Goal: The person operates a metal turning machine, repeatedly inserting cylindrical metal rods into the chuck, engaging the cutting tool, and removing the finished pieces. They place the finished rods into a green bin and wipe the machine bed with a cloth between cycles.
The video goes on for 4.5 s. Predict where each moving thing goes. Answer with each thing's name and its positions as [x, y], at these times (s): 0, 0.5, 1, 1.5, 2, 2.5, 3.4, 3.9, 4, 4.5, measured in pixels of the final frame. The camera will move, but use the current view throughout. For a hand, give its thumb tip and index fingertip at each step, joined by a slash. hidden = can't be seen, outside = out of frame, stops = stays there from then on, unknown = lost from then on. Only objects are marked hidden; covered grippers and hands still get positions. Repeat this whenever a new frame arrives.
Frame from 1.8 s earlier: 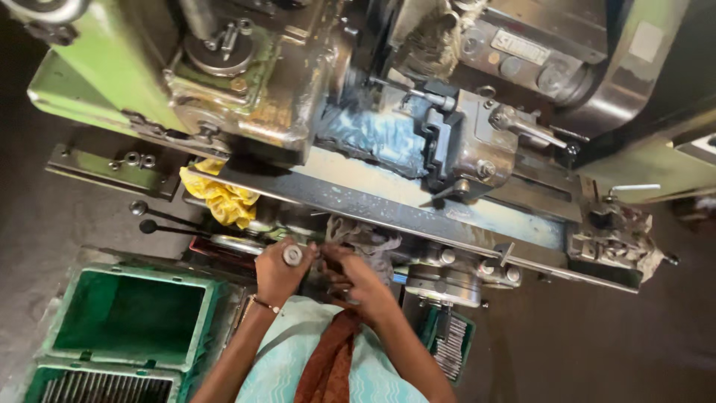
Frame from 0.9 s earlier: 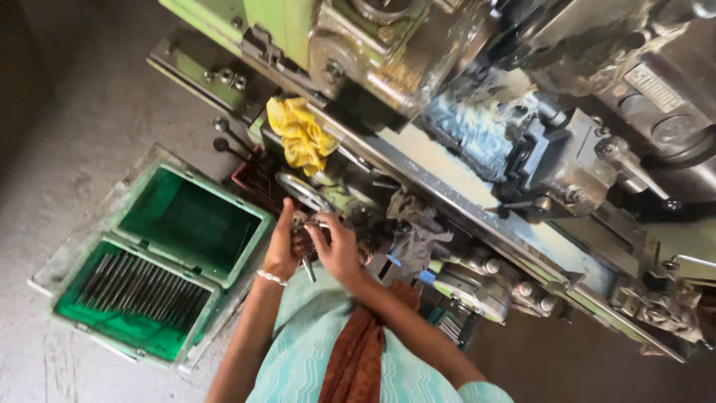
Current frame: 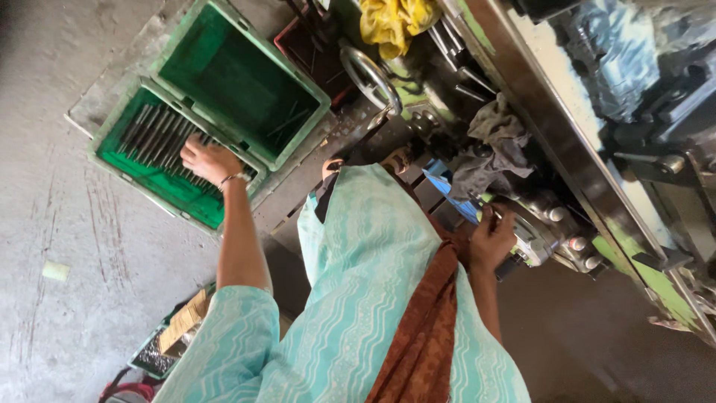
steel rod: hidden hidden [216, 149] [421, 148] [448, 172] [434, 186] [412, 208] [425, 192] [432, 192] [467, 181]
small steel driving clamp: [477, 203] [466, 200] [452, 200] [448, 128] [468, 162] [437, 223] [443, 178] [462, 168] [471, 170] [500, 168]
small metal key: [493, 210] [484, 207] [467, 210] [471, 139] [479, 188] [471, 190] [458, 195] [477, 188] [484, 191] [500, 192]
left hand: [211, 138]/[196, 125] [256, 162]/[254, 141] [219, 134]/[222, 131] [438, 143]/[441, 140] [456, 155]/[468, 164] [435, 236]/[444, 214] [433, 167]/[425, 188] [456, 155]/[446, 179] [467, 161]/[463, 183] [492, 174]/[476, 147]
right hand: [488, 206]/[492, 206] [476, 204]/[480, 202] [461, 207]/[465, 204] [478, 145]/[475, 142] [478, 190]/[490, 188] [445, 210]/[436, 213] [454, 207]/[469, 196] [474, 200]/[483, 196] [477, 203]/[491, 198] [492, 197]/[507, 200]

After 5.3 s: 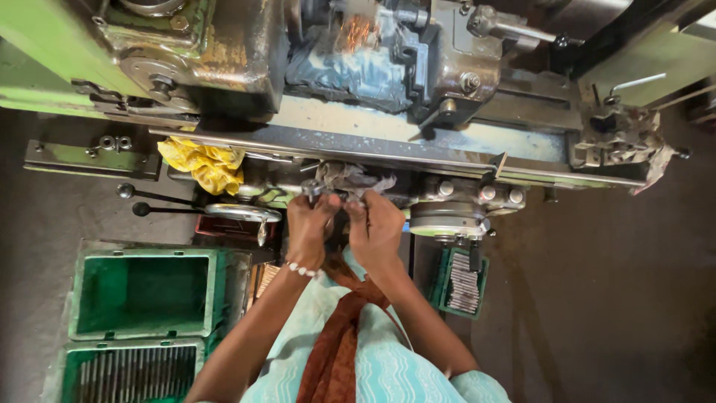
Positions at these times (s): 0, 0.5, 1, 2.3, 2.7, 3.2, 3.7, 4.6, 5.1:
steel rod: hidden hidden hidden [376, 3] [376, 3] [376, 3] [376, 3] [376, 1] [382, 56]
steel rod: [312, 199] [350, 163] [355, 167] [393, 73] [402, 67] [389, 73] [366, 54] [387, 34] [379, 46]
small steel driving clamp: [314, 193] [350, 157] [355, 163] [392, 70] [402, 63] [381, 37] hidden hidden [353, 24]
small metal key: [349, 198] [392, 166] [397, 175] [427, 79] [442, 72] hidden hidden hidden hidden
steel tailstock lever with black knob: [522, 31] [522, 31] [522, 31] [522, 31] [522, 31] [526, 35] [514, 51] [514, 47] [510, 54]
left hand: [338, 197]/[328, 206] [379, 166]/[363, 170] [374, 164]/[362, 187] [414, 62]/[409, 88] [424, 55]/[415, 81] [393, 33]/[396, 37] [379, 0]/[375, 9] outside outside
right hand: [349, 202]/[357, 208] [393, 161]/[404, 183] [397, 175]/[398, 173] [437, 80]/[435, 87] [448, 67]/[444, 77] [536, 18]/[577, 8] [547, 46]/[557, 44] [548, 33]/[554, 28] [538, 51]/[552, 48]

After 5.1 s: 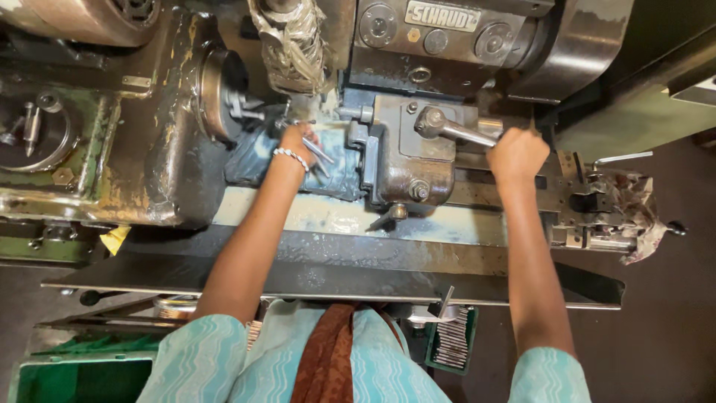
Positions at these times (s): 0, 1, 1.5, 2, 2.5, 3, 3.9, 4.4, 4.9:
steel rod: [314, 160] [296, 114] hidden hidden hidden [286, 138] [148, 282] [194, 321] [154, 375]
steel rod: [312, 147] [295, 125] [296, 120] [296, 120] [292, 121] [293, 111] [293, 111] [293, 111] hidden
small steel driving clamp: [282, 124] [258, 125] [256, 129] [256, 130] [255, 130] [256, 111] [256, 111] [256, 111] hidden
small steel driving clamp: [266, 105] [266, 108] hidden hidden hidden hidden [144, 285] [186, 332] outside
small metal key: hidden hidden hidden hidden hidden hidden hidden [221, 325] [210, 339]
steel tailstock lever with black knob: [471, 134] [473, 132] [463, 146] [463, 146] [460, 146] [471, 141] [465, 143] stops
left hand: [309, 101]/[308, 103] [275, 99]/[271, 91] [270, 96]/[275, 88] [272, 98]/[270, 93] [271, 100]/[269, 93] [265, 102]/[272, 101] [168, 289]/[145, 279] [210, 323]/[206, 330] outside
right hand: [492, 149]/[507, 147] [496, 143]/[511, 140] [483, 175]/[498, 176] [491, 167]/[501, 163] [491, 173]/[498, 169] [507, 161]/[547, 158] [365, 294]/[367, 276] [233, 318]/[223, 330] [221, 373]/[229, 385]

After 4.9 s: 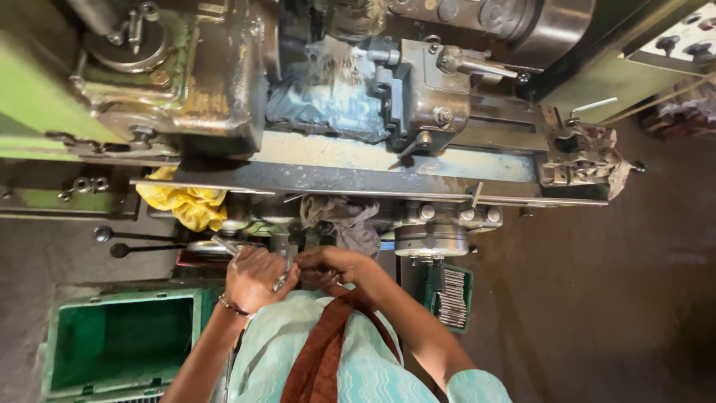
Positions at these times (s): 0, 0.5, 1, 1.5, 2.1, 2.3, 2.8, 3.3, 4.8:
steel rod: [241, 257] [262, 270] [162, 297] [166, 335] stops
small steel driving clamp: [281, 280] [267, 229] [332, 238] [348, 271] [326, 273] [334, 275] [328, 278] [333, 292] [320, 278]
small metal key: [292, 221] [285, 230] [349, 242] [365, 274] [341, 275] [348, 278] [339, 284] [345, 292] [333, 276]
left hand: [295, 265]/[280, 275] [260, 209]/[258, 233] [178, 289]/[163, 286] [139, 352]/[116, 352] [153, 384]/[140, 388] [150, 384]/[138, 389] [148, 385]/[140, 392] [151, 389]/[145, 397] outside
right hand: [297, 259]/[305, 267] [269, 228]/[276, 227] [344, 240]/[345, 234] [360, 273]/[363, 267] [341, 279]/[345, 271] [349, 283]/[351, 276] [335, 288]/[338, 281] [342, 291]/[346, 287] [331, 282]/[333, 275]

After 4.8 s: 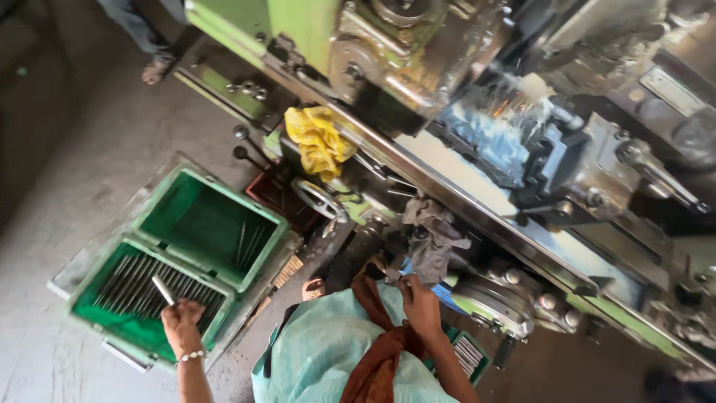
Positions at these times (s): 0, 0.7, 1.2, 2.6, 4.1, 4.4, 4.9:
steel rod: [167, 294] [343, 258] [359, 261] [382, 296] [493, 247] [500, 249] [534, 203]
small steel driving clamp: [392, 275] [364, 216] [371, 237] [395, 262] [484, 225] [496, 224] [509, 201]
small metal key: [404, 281] [389, 223] [396, 245] [411, 279] [496, 247] [511, 241] [568, 236]
left hand: [183, 290]/[181, 287] [351, 227]/[359, 226] [361, 234]/[371, 237] [383, 250]/[399, 262] [481, 214]/[457, 245] [491, 213]/[481, 238] [534, 232]/[514, 231]
right hand: [400, 285]/[404, 280] [391, 224]/[390, 222] [396, 245]/[396, 240] [409, 279]/[416, 275] [505, 261]/[512, 247] [516, 256]/[527, 248] [567, 233]/[582, 238]

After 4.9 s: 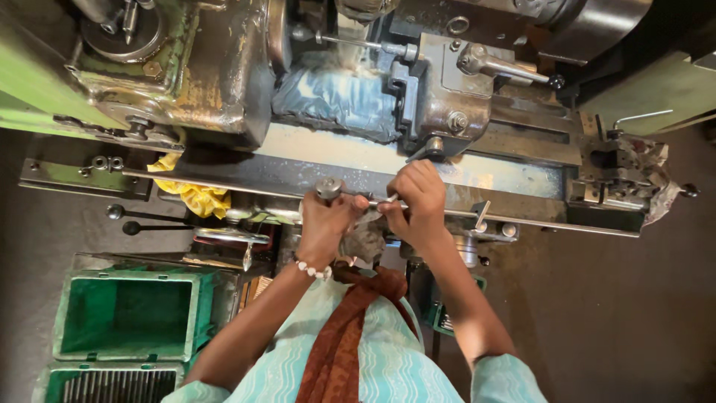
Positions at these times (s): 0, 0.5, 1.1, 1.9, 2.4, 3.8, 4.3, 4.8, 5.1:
steel rod: [348, 41] [348, 41] [348, 41] [353, 40] [348, 59] [307, 85] [233, 213] [261, 236] [237, 251]
steel rod: [328, 189] [347, 147] [365, 148] [360, 52] [347, 64] [348, 42] stops
small steel driving clamp: [319, 37] [319, 37] [319, 37] [319, 37] [325, 45] [310, 67] [234, 206] [259, 236] [280, 282]
small steel driving clamp: [328, 187] [348, 143] [377, 102] [336, 76] [316, 64] [317, 37] stops
small metal key: [380, 203] [385, 154] [438, 114] hidden hidden hidden hidden hidden hidden
steel tailstock lever with black knob: [514, 71] [514, 71] [514, 71] [500, 80] [506, 74] [512, 71] stops
left hand: [367, 203]/[354, 209] [379, 151]/[360, 169] [387, 99]/[379, 115] [359, 4]/[353, 7] [338, 33]/[334, 27] [321, 75]/[320, 65] [255, 206]/[244, 199] [281, 223]/[268, 241] [281, 265]/[269, 275]
right hand: [376, 202]/[396, 197] [392, 153]/[399, 171] [438, 111]/[438, 126] [528, 100]/[536, 100] [539, 83]/[546, 84] [531, 239]/[528, 245] [411, 209]/[415, 206] [301, 228]/[298, 237] [295, 266]/[300, 272]

